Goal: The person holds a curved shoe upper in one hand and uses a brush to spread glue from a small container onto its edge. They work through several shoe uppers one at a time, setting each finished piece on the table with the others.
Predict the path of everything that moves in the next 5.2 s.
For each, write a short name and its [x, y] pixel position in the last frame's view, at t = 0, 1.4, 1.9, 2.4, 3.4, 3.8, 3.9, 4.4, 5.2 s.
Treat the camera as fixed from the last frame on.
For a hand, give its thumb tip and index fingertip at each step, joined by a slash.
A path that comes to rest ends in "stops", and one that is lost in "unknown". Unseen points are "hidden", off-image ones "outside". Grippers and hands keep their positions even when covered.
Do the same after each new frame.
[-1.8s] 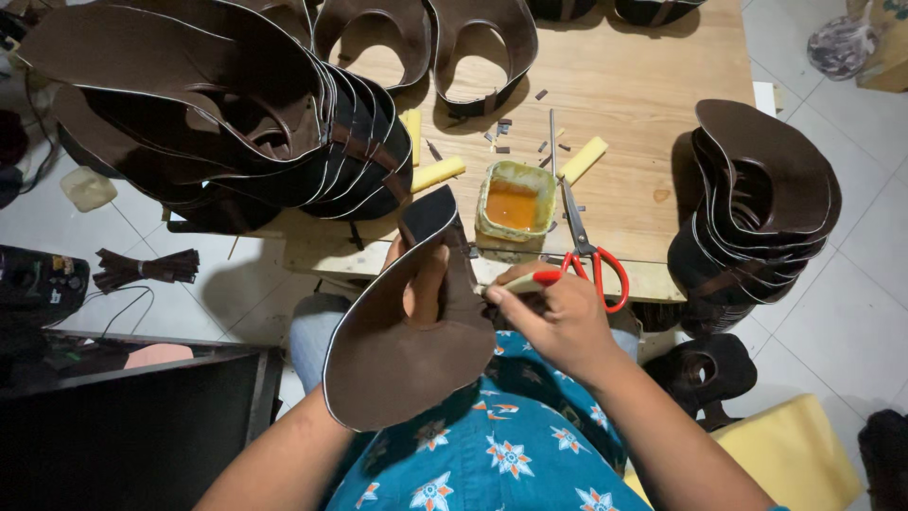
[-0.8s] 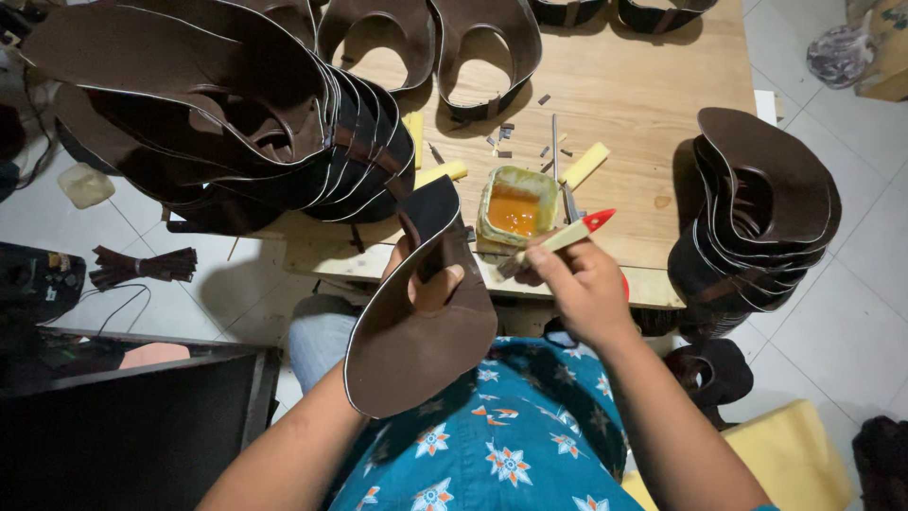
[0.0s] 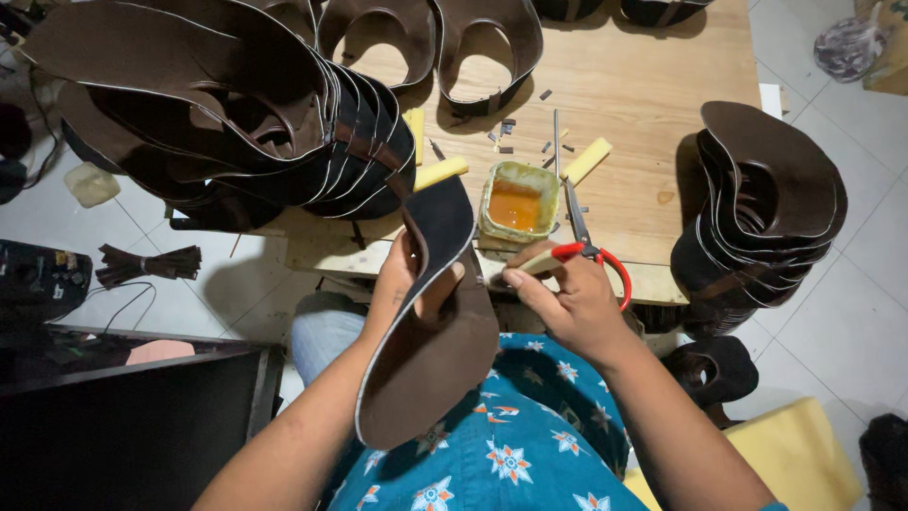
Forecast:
brown and black shoe upper: [428, 315] [415, 349] [428, 349] [449, 330] [431, 312] [431, 308] [433, 303] [421, 278] [429, 271]
glue brush with red tip: [539, 263] [535, 198] [609, 213] [551, 244] [556, 252] [562, 247] [560, 254] [572, 245] [585, 217]
left hand: [459, 264]/[441, 222] [439, 276]/[441, 261] [463, 333]/[462, 311] [470, 298]/[464, 287] [467, 270]/[467, 243] [471, 293]/[479, 267] [469, 289]/[474, 260] [463, 269]/[458, 234] [430, 256]/[441, 234]
right hand: [512, 280]/[512, 274] [524, 207]/[539, 199] [580, 219]/[577, 218] [535, 255]/[531, 251] [531, 263]/[530, 257] [536, 260]/[533, 247] [533, 262]/[532, 251] [547, 250]/[543, 243] [564, 221]/[571, 212]

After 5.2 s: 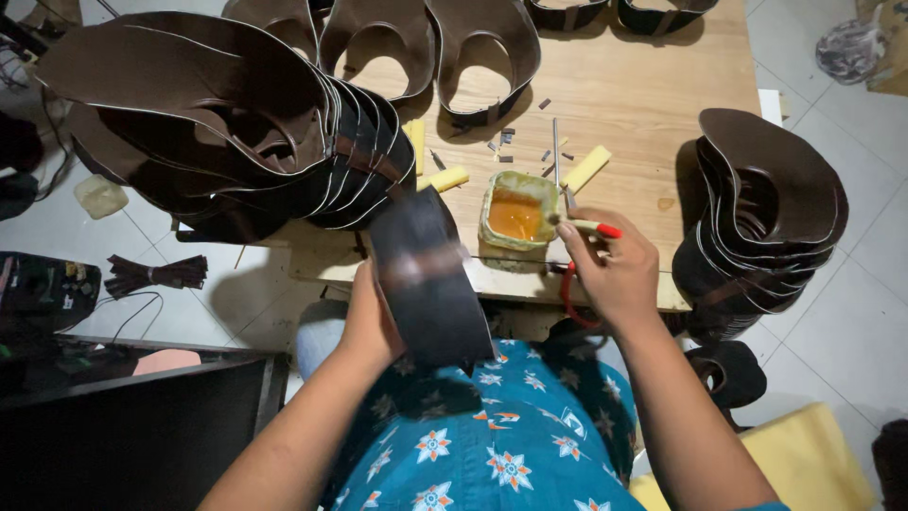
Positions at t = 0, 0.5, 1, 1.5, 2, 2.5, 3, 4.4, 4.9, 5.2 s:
brown and black shoe upper: [430, 281] [428, 281] [423, 272] [421, 273] [396, 264] [413, 234] [411, 296] [427, 298] [426, 322] [430, 327]
glue brush with red tip: [585, 226] [567, 253] [555, 272] [570, 271] [566, 271] [572, 227] [598, 238] [543, 203] [584, 226] [583, 227]
left hand: [430, 266]/[442, 244] [465, 267]/[471, 244] [459, 269]/[454, 254] [460, 280]/[466, 244] [457, 277]/[457, 214] [381, 208]/[387, 166] [425, 239]/[442, 229] [403, 254]/[416, 191] [445, 274]/[465, 244] [453, 282]/[478, 242]
right hand: [564, 230]/[571, 221] [544, 261]/[538, 249] [533, 282]/[526, 271] [552, 277]/[543, 266] [545, 273]/[537, 266] [557, 233]/[562, 215] [571, 244]/[575, 220] [531, 209]/[547, 202] [564, 237]/[567, 220] [559, 233]/[562, 215]

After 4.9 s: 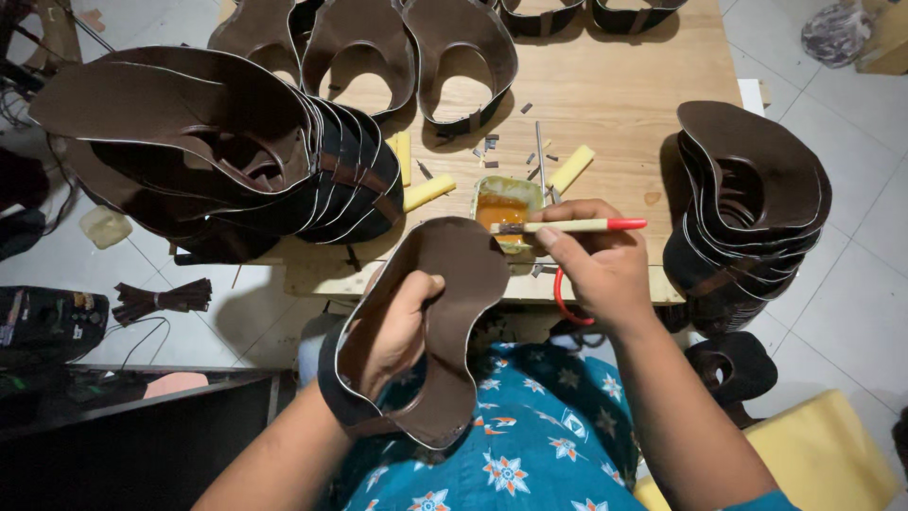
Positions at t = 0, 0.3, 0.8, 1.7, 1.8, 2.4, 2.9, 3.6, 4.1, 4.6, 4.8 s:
brown and black shoe upper: [418, 329] [422, 334] [416, 326] [430, 320] [430, 319] [436, 323] [450, 359] [441, 302] [440, 299] [436, 268] [432, 272]
glue brush with red tip: [567, 226] [565, 226] [569, 233] [567, 246] [560, 254] [566, 233] [539, 206] [566, 216] [570, 212] [577, 222] [568, 247]
left hand: [434, 281]/[452, 250] [442, 288]/[464, 247] [434, 281]/[452, 236] [452, 276]/[461, 231] [453, 274]/[461, 232] [455, 275]/[466, 236] [478, 337]/[491, 339] [474, 285]/[486, 258] [477, 270]/[489, 251] [462, 251]/[458, 239] [457, 266]/[451, 251]
right hand: [549, 237]/[551, 220] [541, 234]/[544, 216] [546, 242]/[548, 228] [543, 256]/[542, 244] [541, 256]/[542, 244] [546, 235]/[544, 230] [523, 215]/[532, 205] [549, 222]/[547, 213] [544, 220]/[543, 210] [554, 232]/[552, 220] [550, 245]/[547, 239]

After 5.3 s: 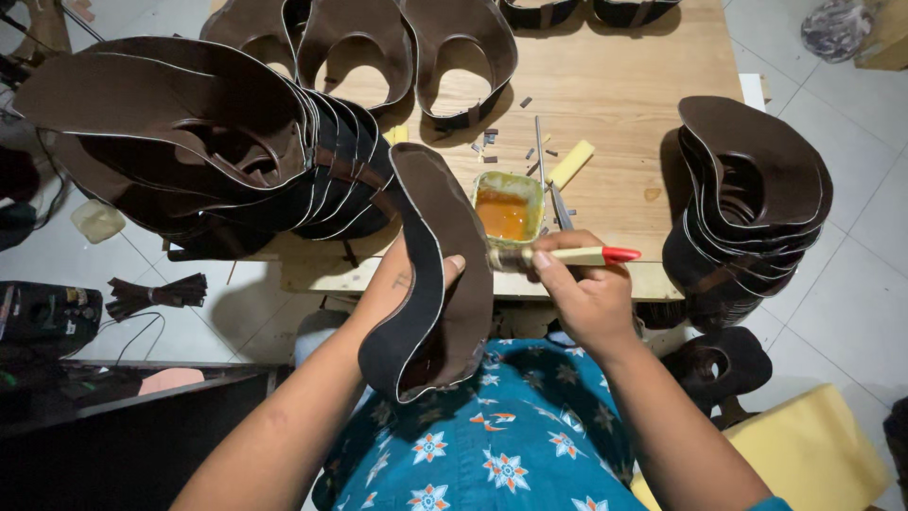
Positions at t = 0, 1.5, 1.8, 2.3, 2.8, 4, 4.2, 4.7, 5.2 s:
brown and black shoe upper: [430, 277] [422, 258] [420, 249] [426, 262] [438, 295] [389, 245] [396, 248] [392, 250] [407, 248]
glue brush with red tip: [565, 255] [547, 291] [535, 304] [546, 276] [562, 207] [590, 225] [580, 229] [567, 226] [567, 226]
left hand: [460, 263]/[458, 238] [442, 234]/[432, 219] [438, 229]/[427, 199] [456, 247]/[450, 211] [452, 279]/[471, 249] [391, 211]/[413, 227] [399, 208]/[423, 238] [384, 218]/[413, 238] [414, 209]/[421, 214]
right hand: [538, 259]/[535, 251] [522, 294]/[518, 279] [514, 312]/[513, 296] [520, 281]/[517, 265] [542, 210]/[538, 192] [579, 209]/[564, 224] [576, 217]/[564, 240] [476, 377]/[481, 271] [522, 335]/[471, 277]

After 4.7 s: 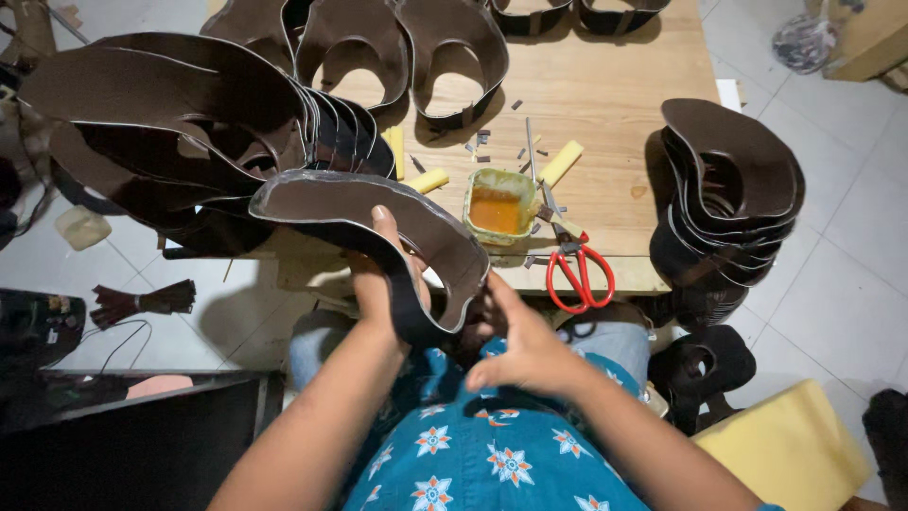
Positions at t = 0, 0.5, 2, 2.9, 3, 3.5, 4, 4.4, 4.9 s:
brown and black shoe upper: [390, 244] [407, 239] [551, 62] stops
glue brush with red tip: [562, 221] [562, 221] [562, 221] [562, 221] [562, 221] [562, 221] [576, 215] [534, 192] [556, 211]
brown and black shoe upper: [732, 165] [732, 165] [732, 165] [710, 142] [600, 139] [401, 238] [379, 244] [386, 245] [397, 245]
left hand: [382, 213]/[410, 233] [412, 203]/[419, 210] [431, 254]/[420, 253] [457, 249]/[467, 247] [474, 252]/[477, 234] [427, 259]/[408, 225] [412, 255]/[417, 244] [422, 254]/[423, 249] [428, 249]/[425, 243]
right hand: [475, 367]/[477, 264] [520, 321]/[469, 270] [552, 96]/[583, 104] [731, 180]/[721, 190] [657, 213]/[648, 221] [578, 225]/[543, 241] [586, 190]/[548, 198] [515, 201]/[529, 195] [538, 221]/[543, 226]

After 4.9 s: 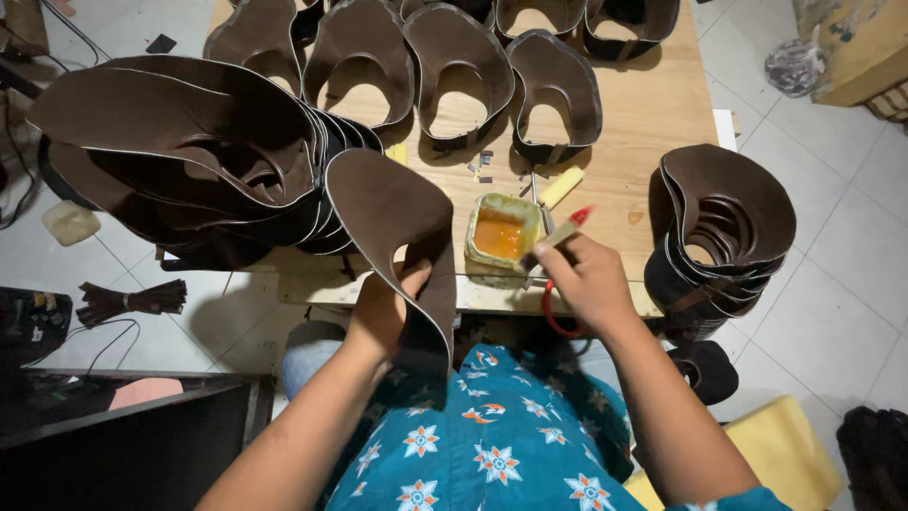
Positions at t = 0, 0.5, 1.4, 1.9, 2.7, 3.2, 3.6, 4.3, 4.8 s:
glue brush with red tip: [556, 237] [550, 244] [559, 248] [528, 258] [546, 266] [538, 266] [526, 283] [540, 257] [537, 214]
brown and black shoe upper: [397, 263] [426, 252] [408, 253] [429, 246] [429, 274] [433, 294] [429, 303] [441, 303] [438, 320]
left hand: [429, 270]/[425, 262] [459, 260]/[461, 238] [459, 258]/[466, 249] [462, 274]/[471, 262] [450, 260]/[445, 226] [454, 269]/[456, 246] [451, 269]/[456, 244] [441, 260]/[427, 222] [427, 261]/[425, 230]
right hand: [538, 246]/[543, 251] [526, 258]/[520, 251] [535, 256]/[526, 256] [512, 268]/[517, 256] [516, 270]/[526, 259] [505, 277]/[510, 267] [501, 299]/[503, 287] [520, 265]/[520, 249] [521, 224]/[534, 200]

